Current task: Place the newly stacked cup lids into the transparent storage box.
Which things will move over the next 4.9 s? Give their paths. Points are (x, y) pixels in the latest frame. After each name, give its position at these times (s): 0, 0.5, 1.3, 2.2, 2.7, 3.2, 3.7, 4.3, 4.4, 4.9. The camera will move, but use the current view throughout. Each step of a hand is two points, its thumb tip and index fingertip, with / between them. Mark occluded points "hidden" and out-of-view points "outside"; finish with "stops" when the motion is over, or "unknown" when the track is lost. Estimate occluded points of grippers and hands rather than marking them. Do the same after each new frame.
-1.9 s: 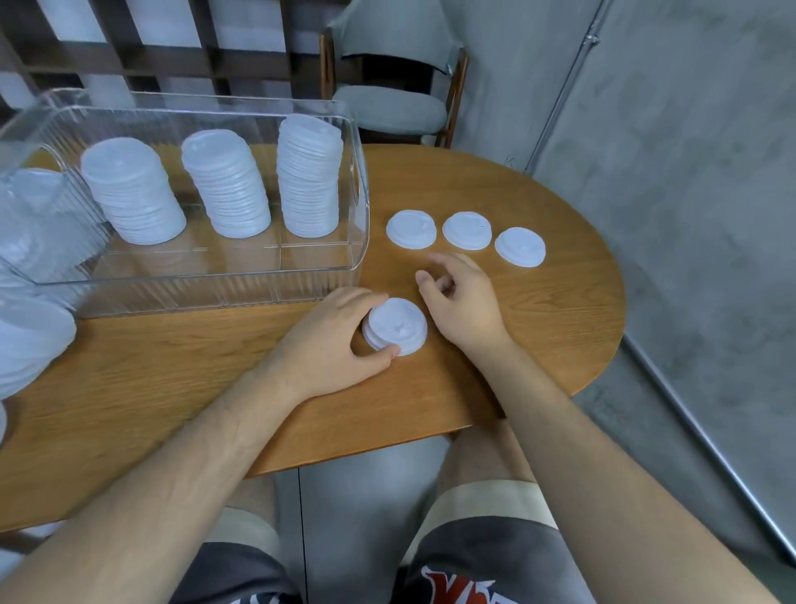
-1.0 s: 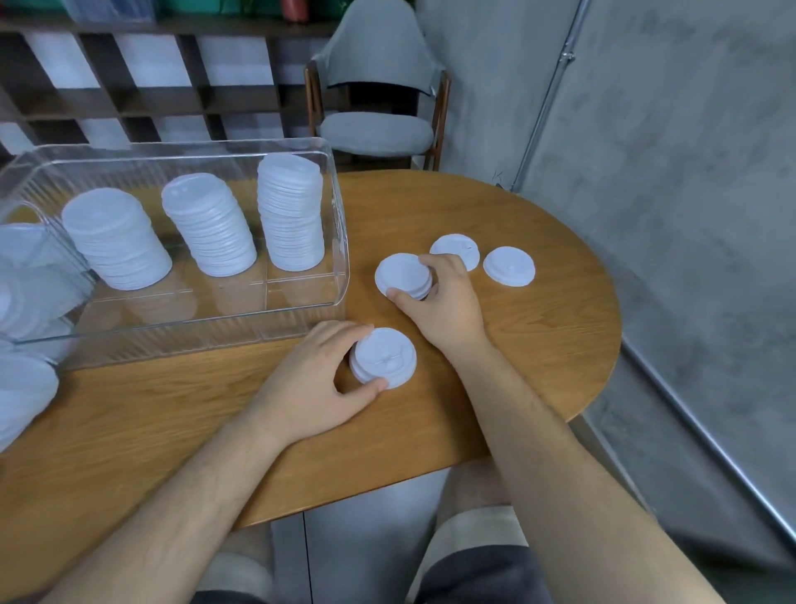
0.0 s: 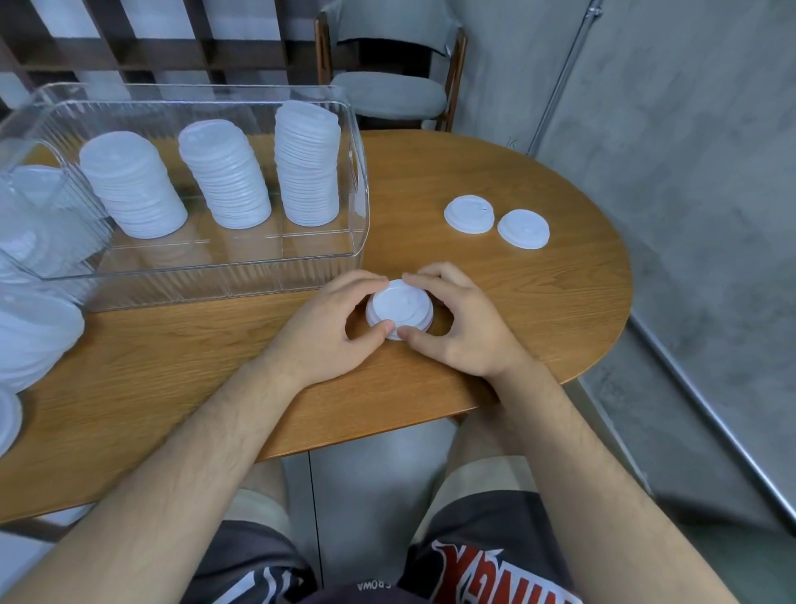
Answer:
short stack of white cup lids: (399, 315) (399, 315) (422, 287) (422, 287) (414, 293) stops
white cup lid: (400, 305) (400, 305) (423, 281) (423, 281) hidden hidden hidden hidden hidden hidden
white cup lid: (469, 214) (469, 214) (468, 212) (447, 250) (417, 280) stops
white cup lid: (524, 228) (524, 228) (524, 228) (524, 228) (524, 228) (524, 228) (523, 227) (511, 235) (501, 238) (439, 268)
left hand: (389, 321)/(389, 283) (389, 322)/(388, 285) (419, 301)/(413, 280) (418, 309)/(406, 276) (412, 310)/(399, 257) (409, 304)/(400, 261) (409, 309)/(411, 277) (412, 312)/(408, 270) (412, 311)/(401, 261) (417, 314)/(392, 256)
right hand: (400, 331)/(404, 278) (399, 329)/(403, 279) (464, 234)/(475, 206) (442, 263)/(461, 234) (417, 299)/(428, 260) (419, 295)/(428, 260) (501, 246)/(527, 223) (497, 237)/(523, 230) (487, 242)/(514, 232) (434, 294)/(447, 262)

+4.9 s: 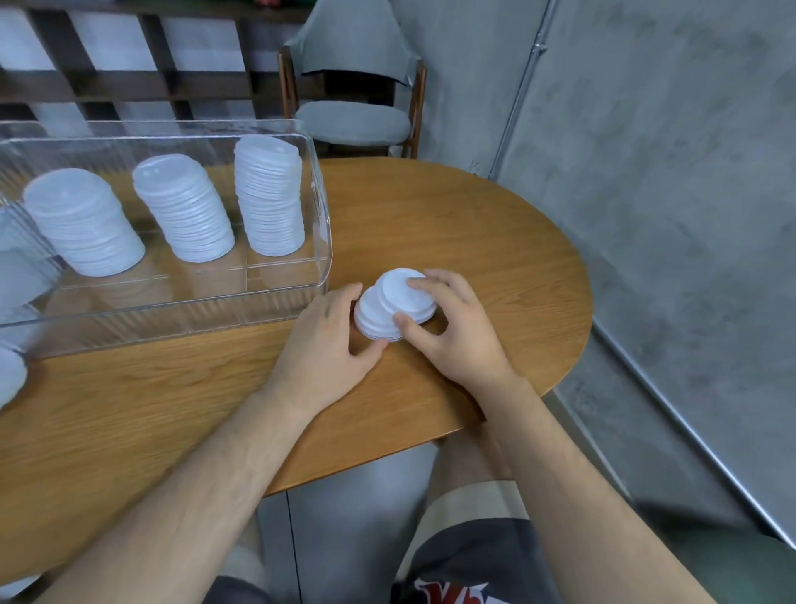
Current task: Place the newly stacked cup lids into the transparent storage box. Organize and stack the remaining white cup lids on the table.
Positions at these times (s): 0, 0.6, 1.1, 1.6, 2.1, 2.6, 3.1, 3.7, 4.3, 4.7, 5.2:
short stack of white cup lids: (377, 318) (385, 313) (388, 316) (241, 215) (35, 141) (61, 174) (62, 189) (57, 184) stops
white cup lid: (405, 293) (385, 302) (390, 308) (205, 195) outside (20, 149) hidden hidden hidden hidden hidden
left hand: (385, 341)/(358, 284) (383, 337)/(360, 288) (384, 343)/(364, 289) (214, 253)/(195, 182) (2, 152)/outside (25, 177)/(17, 151) (17, 176)/(41, 166) outside outside outside outside
right hand: (402, 319)/(414, 286) (387, 329)/(387, 300) (394, 348)/(396, 301) (234, 266)/(241, 187) (11, 166)/(26, 110) (38, 193)/(56, 150) (57, 207)/(64, 170) outside outside outside outside

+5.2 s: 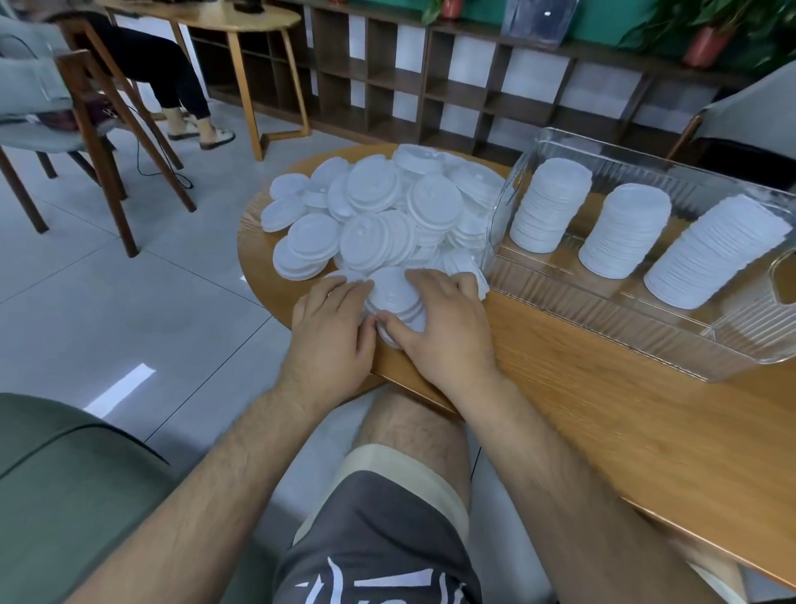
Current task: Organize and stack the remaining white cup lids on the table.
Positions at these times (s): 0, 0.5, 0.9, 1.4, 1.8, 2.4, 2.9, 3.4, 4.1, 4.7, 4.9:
few nested white cup lids: (393, 291) (484, 310) (574, 357) (589, 372) (580, 377) (580, 377) (580, 377) (580, 377) (582, 380) (582, 372) (582, 372)
few nested white cup lids: (400, 328) (400, 328) (400, 328) (400, 328) (400, 328) (409, 332) (451, 338) (580, 349) (567, 365) (582, 366) (582, 366)
left hand: (368, 318)/(363, 290) (457, 326)/(446, 295) (545, 368)/(536, 336) (558, 382)/(554, 349) (522, 372)/(516, 338) (405, 363)/(382, 329) (442, 359)/(429, 330) (579, 366)/(568, 336) (572, 381)/(562, 350) (470, 346)/(466, 319) (386, 330)/(377, 301)
right hand: (381, 313)/(408, 279) (469, 329)/(495, 298) (556, 373)/(579, 342) (577, 389)/(588, 356) (554, 364)/(556, 336) (421, 356)/(433, 326) (467, 360)/(478, 336) (604, 376)/(617, 352) (594, 389)/(604, 361) (490, 344)/(487, 327) (402, 335)/(403, 314)

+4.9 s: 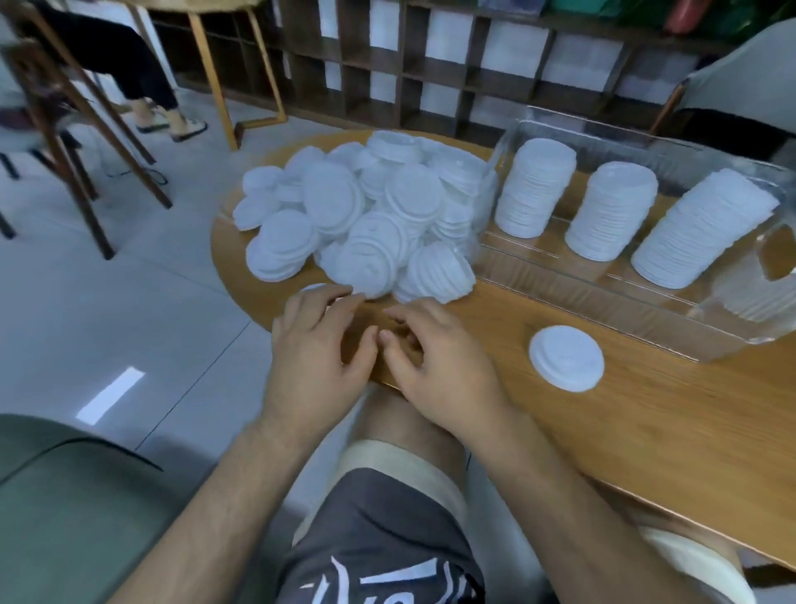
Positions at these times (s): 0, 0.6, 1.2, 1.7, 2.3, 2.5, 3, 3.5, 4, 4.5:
few nested white cup lids: (312, 293) (321, 324) (477, 329) (572, 345) stops
few nested white cup lids: hidden hidden hidden hidden (332, 196) (332, 196) (332, 196) (332, 196) (327, 196) (396, 208)
left hand: (369, 330)/(358, 300) (331, 344)/(297, 309) (483, 352)/(460, 308) (579, 367)/(554, 319) (582, 371)/(553, 322) (564, 346)/(539, 309) (425, 235)/(406, 202) (346, 218)/(300, 167) (343, 214)/(305, 183) (407, 233)/(382, 187)
right hand: (385, 335)/(385, 312) (337, 338)/(345, 307) (499, 350)/(508, 320) (596, 369)/(602, 344) (598, 373)/(602, 347) (583, 349)/(583, 327) (435, 242)/(441, 215) (359, 222)/(365, 182) (348, 210)/(350, 189) (422, 223)/(430, 188)

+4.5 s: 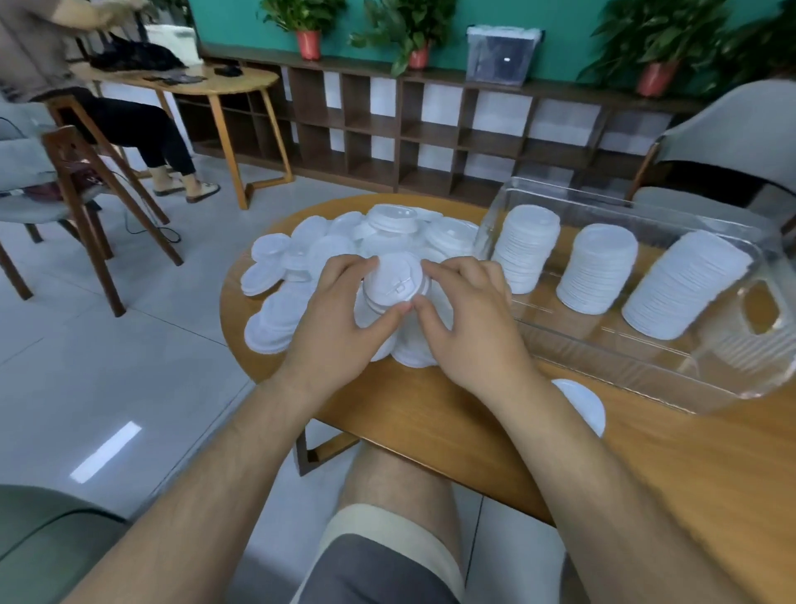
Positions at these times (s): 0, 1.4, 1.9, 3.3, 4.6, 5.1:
few nested white cup lids: (394, 280) (576, 405) (572, 401) hidden hidden hidden
few nested white cup lids: hidden (448, 328) (448, 328) (517, 338) (595, 408) (583, 395)
left hand: (405, 304)/(381, 261) (578, 428)/(558, 379) (535, 383)/(520, 347) (503, 372)/(485, 324) (571, 424)/(560, 376) (489, 360)/(476, 326)
right hand: (419, 295)/(425, 261) (588, 423)/(591, 390) (557, 381)/(562, 345) (499, 349)/(528, 329) (579, 427)/(589, 388) (520, 369)/(517, 345)

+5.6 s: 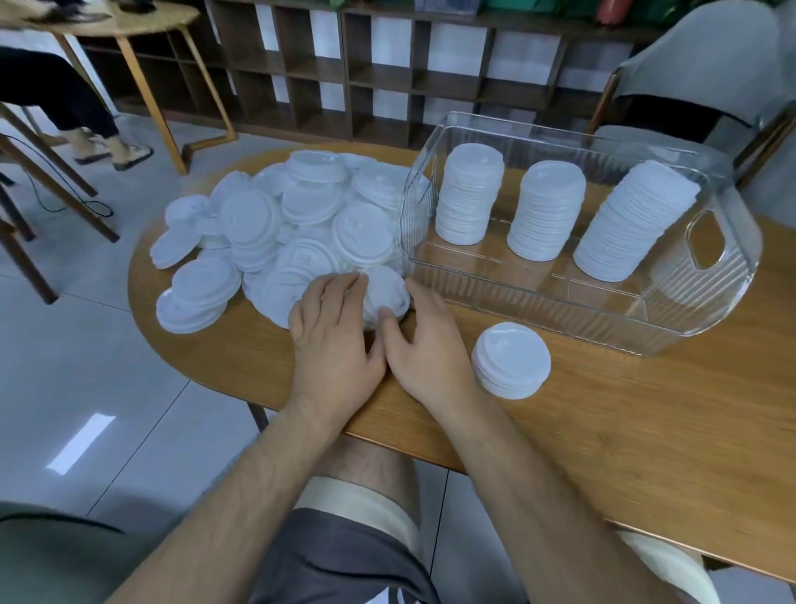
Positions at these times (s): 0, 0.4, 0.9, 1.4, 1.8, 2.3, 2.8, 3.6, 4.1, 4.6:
few nested white cup lids: (511, 362) (511, 362) (511, 362) (511, 362) (511, 362) (511, 362) (511, 362) (511, 362) (511, 362) (534, 381)
few nested white cup lids: (384, 293) (389, 293) (445, 307) (518, 337) (516, 350) (516, 352) (516, 352) hidden hidden hidden
few nested white cup lids: hidden hidden (382, 295) (382, 295) (382, 295) (382, 295) (390, 296) (440, 290) (512, 336) (512, 350)
left hand: (381, 320)/(358, 280) (385, 318)/(363, 281) (438, 335)/(414, 297) (507, 359)/(490, 316) (506, 372)/(496, 327) (485, 357)/(465, 317) (392, 322)/(361, 282) (437, 313)/(412, 273) (510, 358)/(490, 311) (512, 370)/(497, 325)
right hand: (382, 311)/(392, 290) (390, 309)/(412, 282) (460, 334)/(469, 299) (532, 366)/(549, 328) (527, 375)/(537, 333) (516, 354)/(522, 319) (407, 325)/(411, 295) (456, 314)/(469, 273) (524, 359)/(546, 319) (525, 371)/(540, 324)

